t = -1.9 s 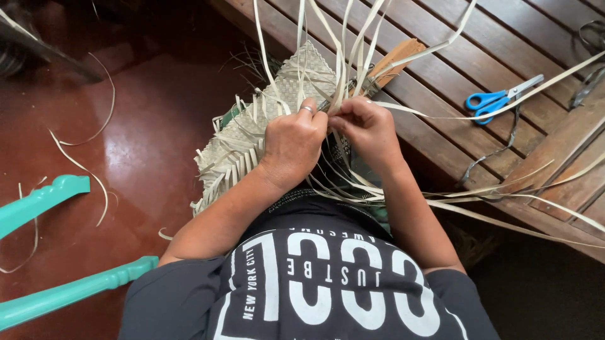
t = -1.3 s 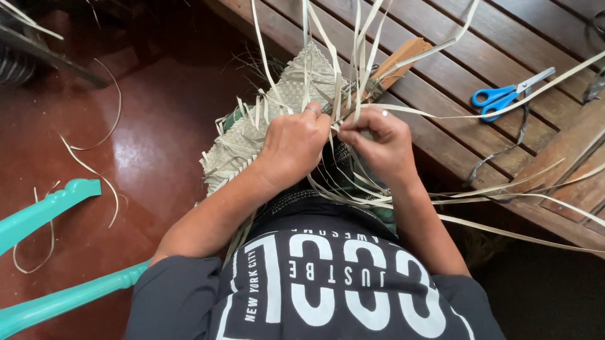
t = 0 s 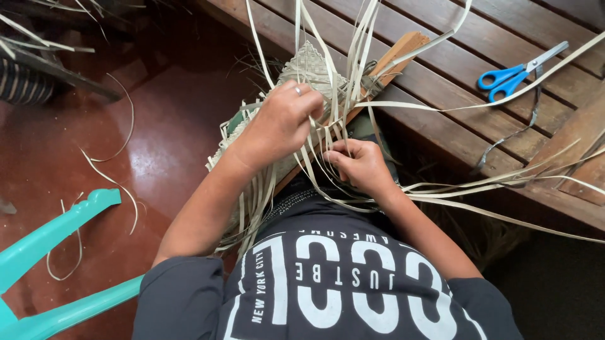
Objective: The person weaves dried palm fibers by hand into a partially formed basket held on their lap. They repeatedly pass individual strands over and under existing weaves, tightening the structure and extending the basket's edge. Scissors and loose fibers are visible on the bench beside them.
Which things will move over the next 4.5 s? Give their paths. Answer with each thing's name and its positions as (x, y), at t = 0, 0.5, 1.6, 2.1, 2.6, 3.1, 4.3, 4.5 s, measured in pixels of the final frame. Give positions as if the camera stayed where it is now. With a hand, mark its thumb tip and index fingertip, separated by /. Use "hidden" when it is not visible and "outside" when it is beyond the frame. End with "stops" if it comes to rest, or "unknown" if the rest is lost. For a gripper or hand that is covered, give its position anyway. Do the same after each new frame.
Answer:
left hand: (303, 114)/(316, 117) (318, 122)/(312, 129) (321, 129)/(315, 137) (314, 123)/(309, 125) (325, 130)/(316, 131) (317, 122)/(318, 125) (332, 122)/(332, 123) (326, 123)/(324, 126)
right hand: (330, 156)/(328, 153) (365, 190)/(349, 121) (341, 126)/(338, 127) (340, 121)/(337, 119) (330, 149)/(327, 147) (333, 144)/(331, 141) (338, 158)/(343, 152) (357, 146)/(371, 139)

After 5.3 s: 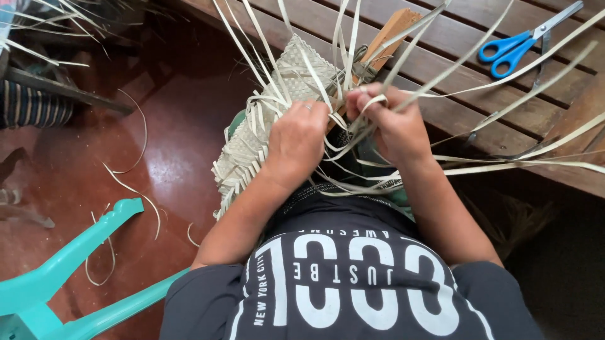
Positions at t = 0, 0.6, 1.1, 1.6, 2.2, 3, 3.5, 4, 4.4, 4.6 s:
partly woven palm fiber basket: (274, 121) (275, 117) (277, 115) (277, 118) (275, 115) (274, 116) (268, 123) (283, 126) (260, 132) (258, 128)
left hand: (318, 119)/(323, 120) (331, 112)/(323, 112) (336, 112)/(326, 118) (330, 110)/(325, 108) (340, 110)/(335, 103) (316, 106)/(328, 109) (337, 67)/(335, 70) unknown
right hand: (355, 99)/(349, 97) (335, 111)/(342, 108) (337, 139)/(342, 132) (336, 135)/(338, 128) (343, 116)/(351, 107) (389, 184)/(413, 133) (331, 155)/(354, 156) (427, 203)/(441, 215) (346, 129)/(347, 110) (325, 132)/(327, 78)

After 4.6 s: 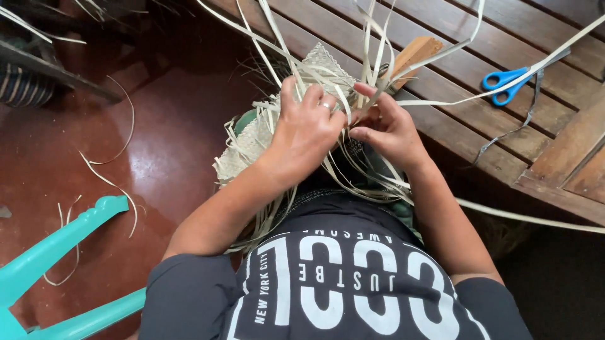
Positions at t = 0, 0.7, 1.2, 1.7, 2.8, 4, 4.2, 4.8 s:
partly woven palm fiber basket: (282, 125) (284, 131) (290, 124) (294, 120) (291, 132) (285, 124) stops
left hand: (340, 121)/(334, 121) (178, 134)/(179, 133) (359, 122)/(335, 113) (354, 114)/(343, 89) (259, 121)/(261, 109) (344, 126)/(338, 135) (345, 127)/(340, 135) (351, 129)/(348, 132)
right hand: (345, 135)/(353, 84) (335, 128)/(337, 120) (376, 98)/(375, 79) (361, 113)/(362, 109) (359, 125)/(359, 119) (361, 128)/(362, 126) (370, 127)/(375, 117) (361, 142)/(366, 141)

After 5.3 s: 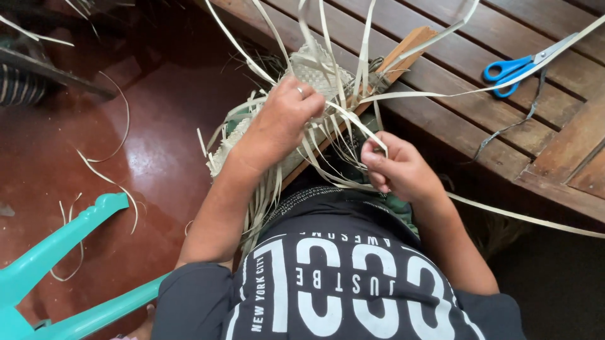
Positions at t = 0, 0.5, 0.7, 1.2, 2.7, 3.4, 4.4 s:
partly woven palm fiber basket: (277, 123) (280, 124) (279, 125) (282, 121) (293, 116) stops
left hand: (311, 110)/(320, 116) (339, 120)/(336, 124) (336, 118)/(336, 121) (348, 124)/(341, 119) (352, 119)/(349, 117) (353, 120)/(356, 117) (367, 110)/(362, 108)
right hand: (364, 156)/(365, 154) (349, 143)/(344, 141) (349, 140)/(347, 137) (373, 120)/(384, 106) (388, 115)/(400, 104) (366, 148)/(369, 144) (382, 115)/(388, 108)

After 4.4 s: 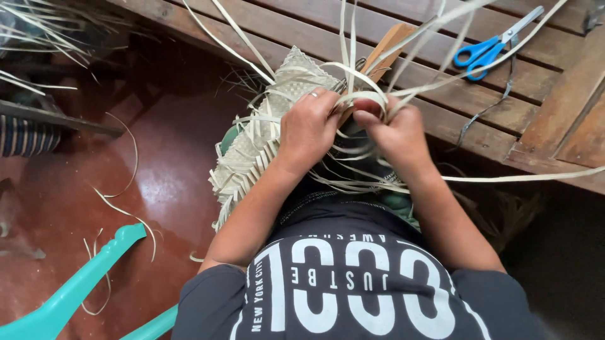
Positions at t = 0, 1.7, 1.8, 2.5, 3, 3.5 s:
partly woven palm fiber basket: (271, 128) (284, 134) (287, 136) (255, 148) (247, 149) (227, 161)
right hand: (354, 116)/(360, 108) (422, 197)/(424, 197) (436, 210)/(440, 219) (333, 146)/(344, 94) (310, 126)/(318, 79) (294, 102)/(294, 60)

